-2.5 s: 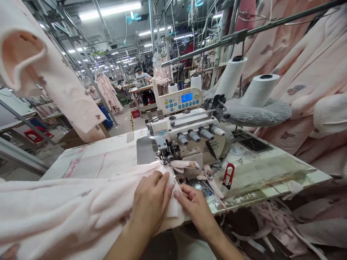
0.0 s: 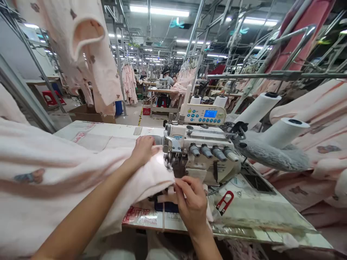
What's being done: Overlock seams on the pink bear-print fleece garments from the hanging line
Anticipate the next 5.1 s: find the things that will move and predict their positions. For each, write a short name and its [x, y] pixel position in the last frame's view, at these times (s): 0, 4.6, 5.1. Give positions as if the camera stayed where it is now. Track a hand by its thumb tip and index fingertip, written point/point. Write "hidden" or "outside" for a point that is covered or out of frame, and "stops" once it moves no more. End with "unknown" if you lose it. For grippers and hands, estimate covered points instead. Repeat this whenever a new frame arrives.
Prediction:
pink bear-print fleece garment: [70, 177] outside outside
left hand: [158, 147]/[155, 147] [58, 149]/[81, 117] [74, 143]/[102, 124]

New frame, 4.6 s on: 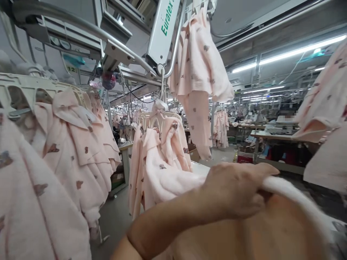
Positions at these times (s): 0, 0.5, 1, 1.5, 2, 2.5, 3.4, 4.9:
pink bear-print fleece garment: [184, 184] [207, 209] [215, 208] [218, 208] [228, 213] [230, 217] [232, 213] [226, 216]
left hand: [265, 194]/[276, 176] [254, 189]/[272, 180] [266, 193]/[267, 176] outside outside outside outside outside

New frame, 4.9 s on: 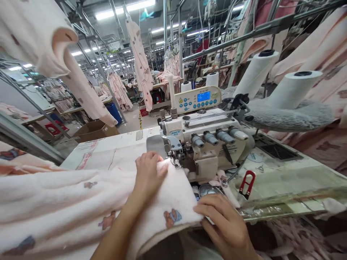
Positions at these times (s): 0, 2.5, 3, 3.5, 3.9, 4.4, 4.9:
pink bear-print fleece garment: [92, 206] [74, 224] stops
pink bear-print fleece garment: hidden hidden hidden [7, 253] [20, 257] outside [75, 225]
right hand: [204, 208]/[196, 210] [230, 233]/[220, 209] unknown

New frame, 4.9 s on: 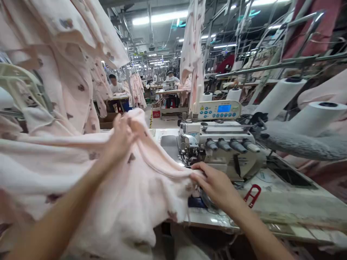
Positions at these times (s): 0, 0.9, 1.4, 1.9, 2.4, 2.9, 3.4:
pink bear-print fleece garment: [108, 184] [130, 175] [119, 177] [121, 173] [124, 178] [124, 179] [116, 174]
left hand: [141, 139]/[140, 130] [180, 163]/[181, 166] [180, 162]/[182, 165] [181, 159]/[180, 162] [187, 206]/[195, 198] [193, 213]/[202, 208] [174, 160]/[174, 159]
right hand: [194, 175]/[194, 177] [198, 163]/[197, 166] [191, 185]/[189, 188] [195, 177]/[195, 190] [193, 209]/[190, 213] [204, 216]/[196, 207] [208, 203]/[200, 200]

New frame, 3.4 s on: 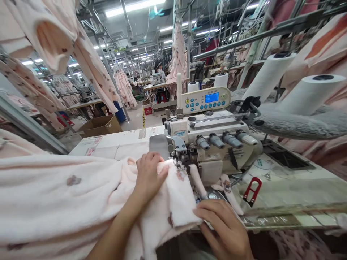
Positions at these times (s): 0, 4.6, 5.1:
pink bear-print fleece garment: [89, 199] [75, 64] [75, 64]
pink bear-print fleece garment: hidden [97, 222] [81, 203]
left hand: [163, 165]/[163, 164] [97, 136]/[107, 136] [175, 175]/[176, 178]

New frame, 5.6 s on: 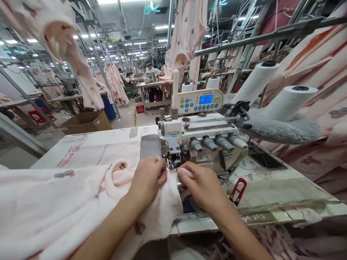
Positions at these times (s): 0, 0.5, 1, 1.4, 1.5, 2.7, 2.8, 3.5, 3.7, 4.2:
pink bear-print fleece garment: [81, 206] [80, 206] [75, 213] [77, 209] [76, 210] [78, 226] [77, 224] [75, 208] [72, 208] [66, 205]
left hand: [160, 170]/[163, 175] [160, 167]/[163, 172] [162, 171]/[163, 172] [162, 165]/[162, 166] [161, 171]/[164, 168] [175, 239]/[183, 237] [179, 227]/[182, 220] [159, 163]/[156, 161] [156, 160]/[157, 159] [154, 146]/[153, 143]
right hand: [182, 169]/[182, 178] [190, 187]/[191, 179] [179, 194]/[179, 198] [180, 188]/[179, 192] [177, 197]/[176, 191] [193, 225]/[182, 217] [190, 226]/[180, 225] [192, 217]/[179, 208] [190, 207]/[180, 204] [181, 180]/[176, 177]

